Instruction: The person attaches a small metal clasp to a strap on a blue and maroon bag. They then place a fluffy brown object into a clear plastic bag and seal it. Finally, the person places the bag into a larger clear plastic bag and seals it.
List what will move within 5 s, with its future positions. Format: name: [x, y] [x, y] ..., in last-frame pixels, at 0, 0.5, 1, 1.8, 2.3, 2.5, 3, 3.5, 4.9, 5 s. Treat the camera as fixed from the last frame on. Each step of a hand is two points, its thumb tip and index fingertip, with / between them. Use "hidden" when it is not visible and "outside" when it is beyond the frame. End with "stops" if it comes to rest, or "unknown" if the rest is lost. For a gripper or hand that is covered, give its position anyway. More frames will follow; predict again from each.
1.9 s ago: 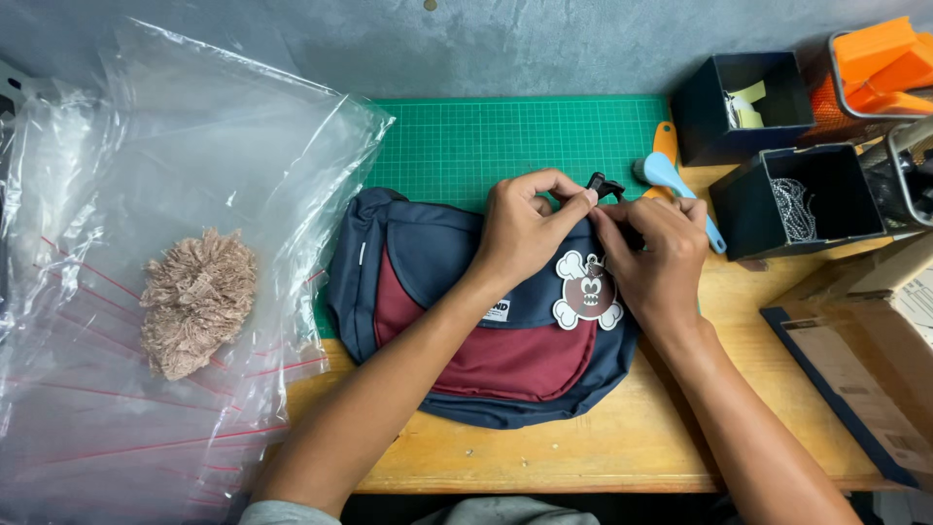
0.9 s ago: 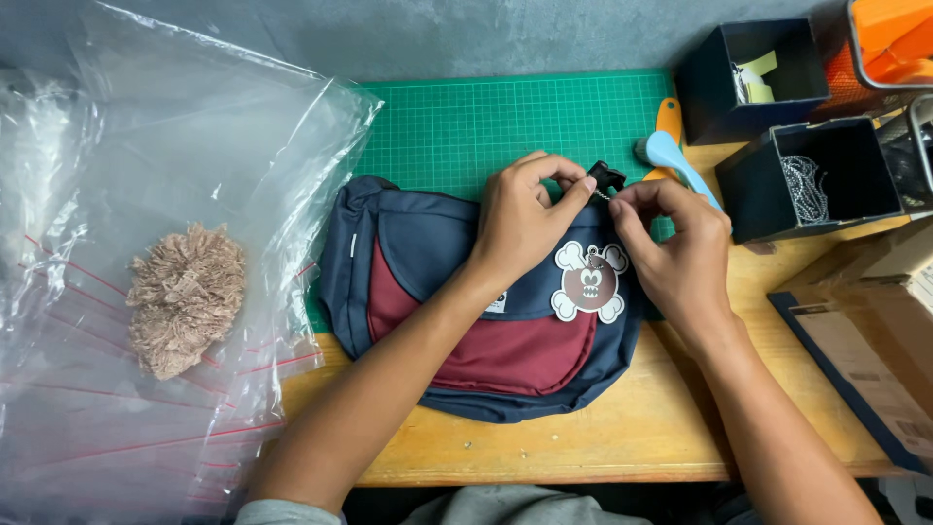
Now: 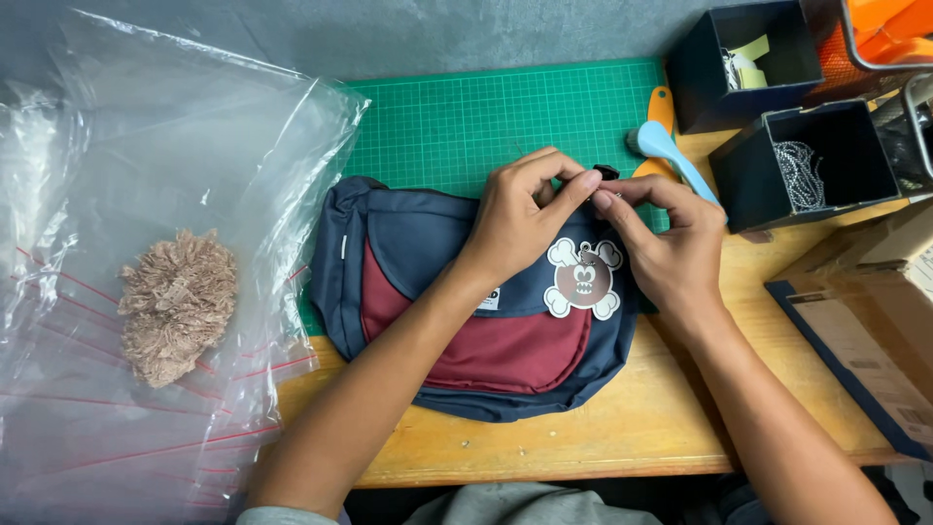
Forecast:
skull-and-crossbones hang tag with chain: [583, 280] [583, 279] [584, 275] [586, 277] [583, 274] [584, 275] [584, 274] [585, 275] [588, 261] [588, 262]
left hand: [596, 173]/[587, 193] [595, 176]/[590, 182] [580, 193]/[575, 200] [570, 187]/[572, 179] [573, 178]/[582, 173] [578, 181]/[584, 174] [568, 192]/[584, 178] [563, 185]/[576, 149] [606, 196]/[599, 167] [604, 195]/[598, 165]
right hand: [594, 196]/[597, 186] [601, 190]/[607, 176] [620, 184]/[623, 182] [598, 201]/[605, 197] [589, 194]/[593, 191] [590, 195]/[590, 189] [585, 195]/[585, 185] [597, 201]/[599, 174] [610, 204]/[613, 181] [609, 202]/[613, 181]

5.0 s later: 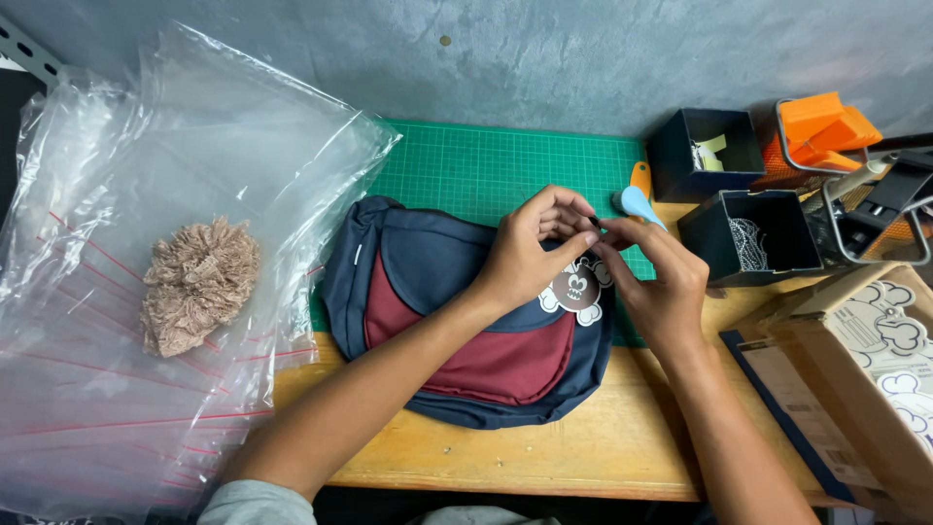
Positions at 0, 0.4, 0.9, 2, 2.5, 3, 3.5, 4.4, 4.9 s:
skull-and-crossbones hang tag with chain: [576, 287] [576, 287] [577, 284] [576, 285] [577, 286] [579, 288] [577, 281] [564, 268] [567, 262]
left hand: [593, 235]/[591, 209] [593, 240]/[578, 196] [601, 244]/[604, 235] [596, 243]/[601, 231] [597, 243]/[600, 232] [588, 244]/[607, 222] [596, 231]/[603, 237] [575, 234]/[572, 240] [586, 225]/[585, 227]
right hand: [597, 239]/[603, 220] [597, 240]/[597, 234] [610, 235]/[607, 229] [609, 234]/[604, 226] [608, 239]/[607, 234] [603, 237]/[605, 237] [605, 227]/[630, 209] [586, 235]/[610, 226] [600, 229]/[620, 227]

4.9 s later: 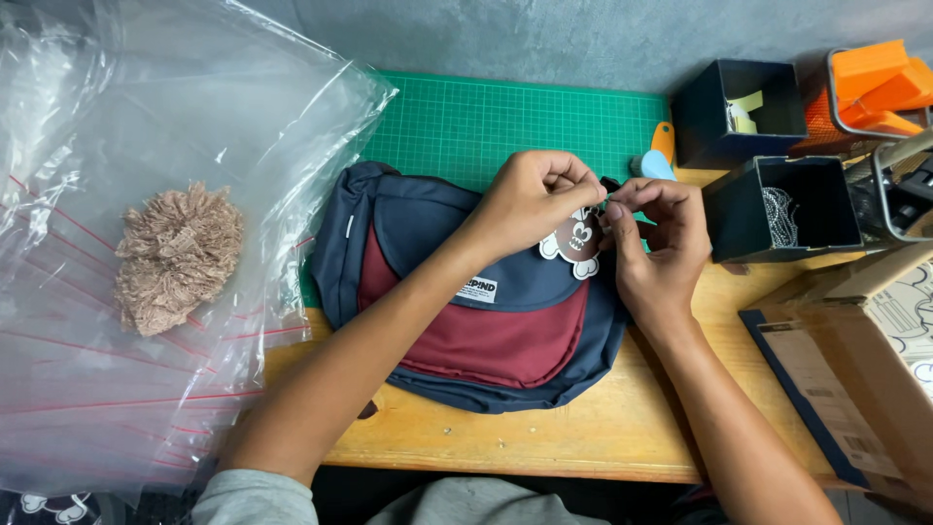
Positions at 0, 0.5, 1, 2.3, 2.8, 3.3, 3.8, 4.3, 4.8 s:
left hand: [601, 196]/[599, 197] [598, 191]/[600, 191] [595, 195]/[602, 190] [589, 196]/[601, 185] [593, 203]/[608, 193] [602, 207]/[607, 205] [601, 203]/[600, 205] [598, 194]/[606, 186] [591, 227]/[615, 175]
right hand: [616, 199]/[639, 198] [607, 199]/[641, 194] [606, 196]/[635, 188] [602, 198]/[608, 196] [606, 204]/[610, 201] [608, 206]/[606, 202] [616, 200]/[607, 209] [592, 210]/[596, 204] [629, 195]/[631, 194]

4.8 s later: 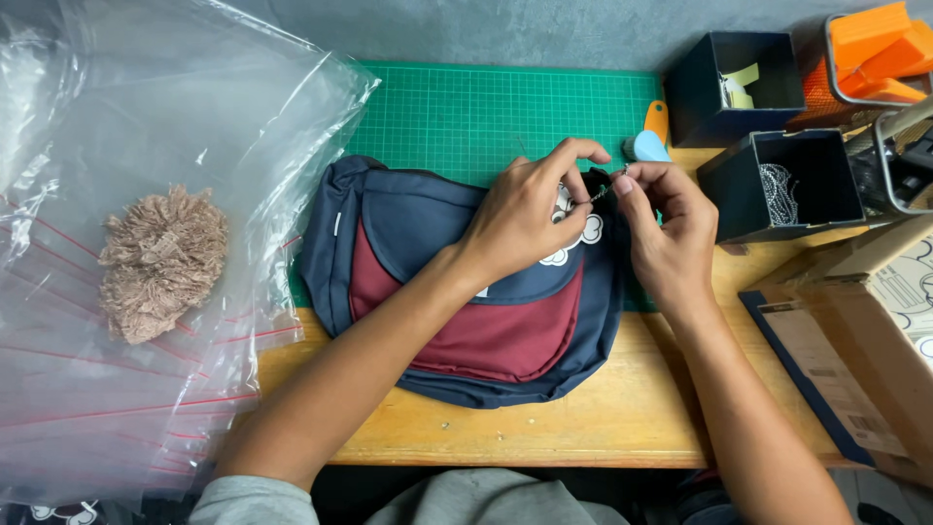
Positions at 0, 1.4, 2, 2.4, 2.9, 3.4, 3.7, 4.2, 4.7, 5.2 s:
skull-and-crossbones hang tag with chain: [569, 226] [552, 300] [488, 280] stops
fluffy brown duster: [162, 261] [162, 261] [171, 259] [243, 216] [239, 225] [273, 91] [121, 118] [83, 353] [139, 224] [32, 193]
clear zip plastic bag: [175, 209] [175, 209] [175, 209] [175, 209] [202, 221] [217, 202] [211, 211] [240, 210] [258, 205] [250, 207]
left hand: [583, 213]/[604, 159] [296, 282]/[282, 290] [82, 356]/[83, 313] [55, 399]/[37, 379] [15, 497]/outside [135, 415]/[102, 404] [108, 438]/[99, 426] [15, 421]/outside [57, 405]/[34, 405] [33, 411]/[34, 389]
right hand: [621, 178]/[622, 178] [509, 275]/[528, 303] [211, 316]/[156, 266] [288, 236]/[249, 203] [286, 232]/[246, 212] [304, 108]/[295, 85] [81, 149]/[117, 130] [95, 376]/[65, 351] [165, 241]/[155, 223] [17, 285]/outside

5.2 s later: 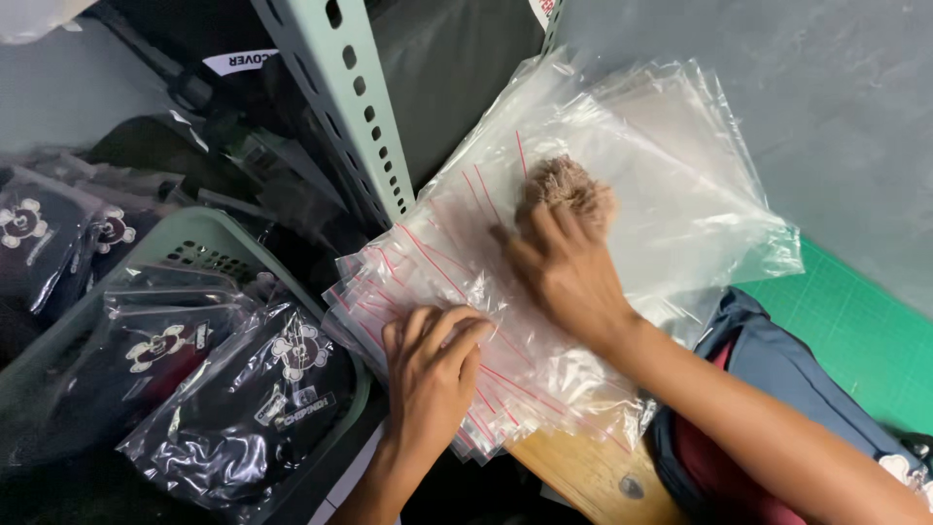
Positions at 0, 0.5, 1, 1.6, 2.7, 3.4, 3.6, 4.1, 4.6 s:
fluffy brown duster: [566, 197] [567, 215] [680, 189] [709, 215] [602, 357] [567, 281] [676, 192] [580, 177] [824, 320]
clear zip plastic bag: [612, 262] [613, 268] [616, 281] [608, 267] [621, 269] [613, 271] [601, 273] [605, 275] [622, 289]
left hand: [472, 340]/[494, 331] [502, 348]/[493, 352] [502, 350]/[505, 348] [501, 355]/[506, 351] [563, 395]/[534, 344] [560, 393]/[524, 346] [559, 394]/[528, 348] [560, 397]/[527, 353] [570, 433]/[593, 432]
right hand: [510, 247]/[494, 221] [561, 221]/[559, 212] [683, 182]/[672, 175] [700, 206]/[693, 204] [585, 381]/[591, 378] [564, 293]/[554, 279] [675, 176]/[670, 176] [564, 184]/[557, 172] [819, 302]/[816, 311]

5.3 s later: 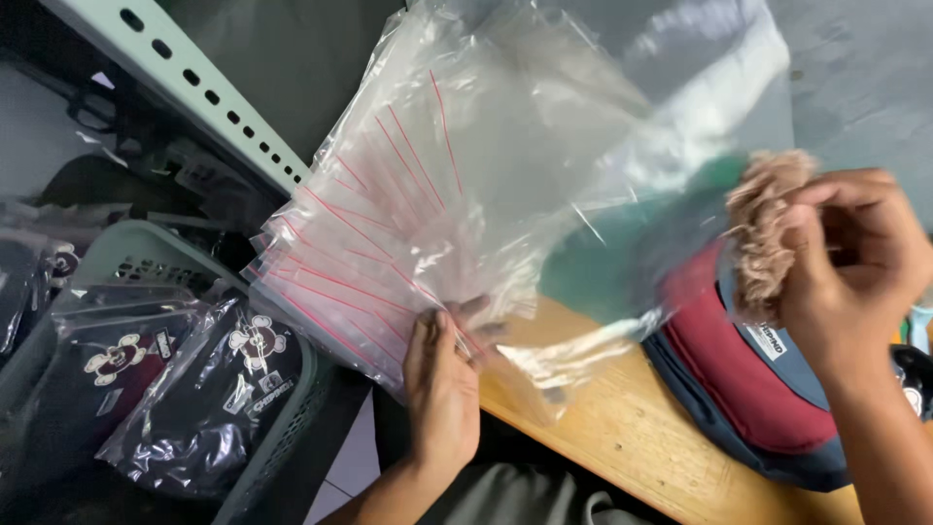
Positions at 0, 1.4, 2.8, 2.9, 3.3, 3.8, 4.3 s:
fluffy brown duster: [765, 230] [511, 283] [610, 252] [647, 231] [490, 320] [417, 310] [577, 365]
clear zip plastic bag: [605, 219] [586, 301] [574, 283] [580, 281] [583, 286] [593, 291] [593, 291]
left hand: [445, 317]/[459, 316] [471, 333]/[425, 281] [522, 389]/[511, 313] [522, 387]/[511, 311] [513, 379]/[502, 366] [402, 300]/[403, 287] [436, 301]/[413, 303]
right hand: [795, 198]/[806, 202] [518, 259]/[522, 255] [612, 257]/[605, 241] [646, 224]/[641, 206] [525, 338]/[519, 341] [406, 339]/[424, 307] [582, 383]/[593, 376]

